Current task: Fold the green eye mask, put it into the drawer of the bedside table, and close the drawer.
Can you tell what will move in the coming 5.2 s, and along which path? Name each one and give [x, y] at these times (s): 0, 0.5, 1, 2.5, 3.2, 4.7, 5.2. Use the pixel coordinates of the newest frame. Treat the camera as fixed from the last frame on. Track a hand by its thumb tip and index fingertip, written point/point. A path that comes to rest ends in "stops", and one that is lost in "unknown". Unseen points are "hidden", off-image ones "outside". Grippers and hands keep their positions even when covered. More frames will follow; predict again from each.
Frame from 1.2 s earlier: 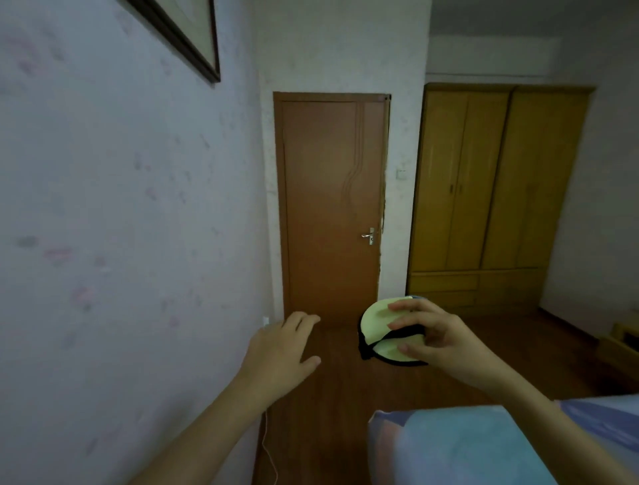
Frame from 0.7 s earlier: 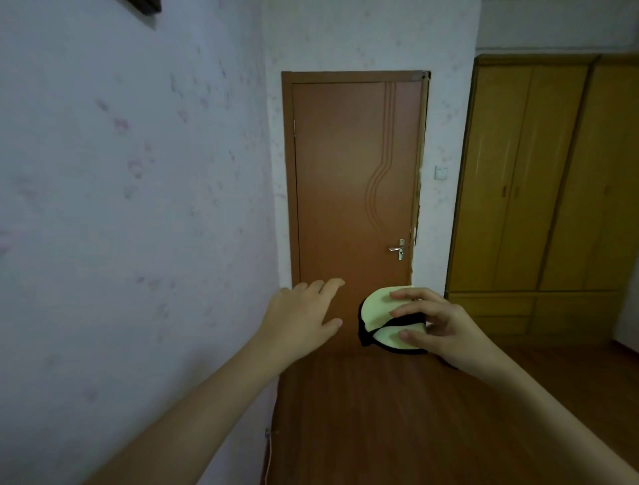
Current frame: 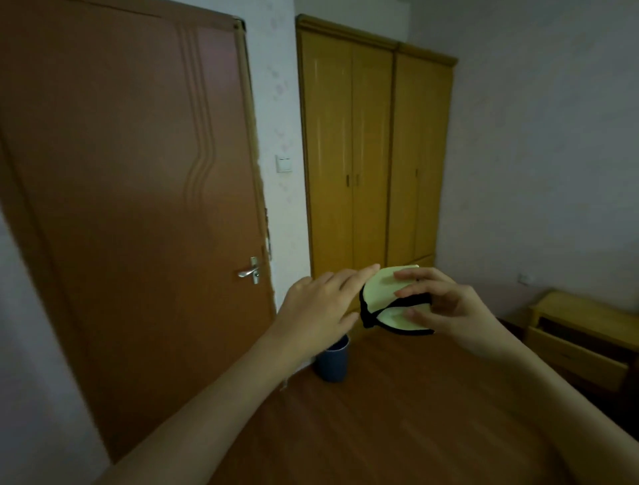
green eye mask: [395, 300] [434, 231] [541, 245] [581, 340] [579, 352] hidden hidden
wooden bedside table drawer: [576, 358] [576, 358] [576, 358] [576, 358] [576, 358] [577, 339] [579, 332]
left hand: [362, 307]/[375, 256] [410, 237]/[423, 224] [517, 256]/[528, 245] [565, 332]/[567, 319] [558, 331]/[569, 319] [566, 332]/[568, 316] [566, 329]/[565, 320]
right hand: [408, 312]/[397, 299] [439, 236]/[435, 229] [530, 249]/[533, 240] [574, 341]/[579, 339] [572, 351]/[572, 354] [576, 338]/[586, 326] [584, 328]/[586, 327]

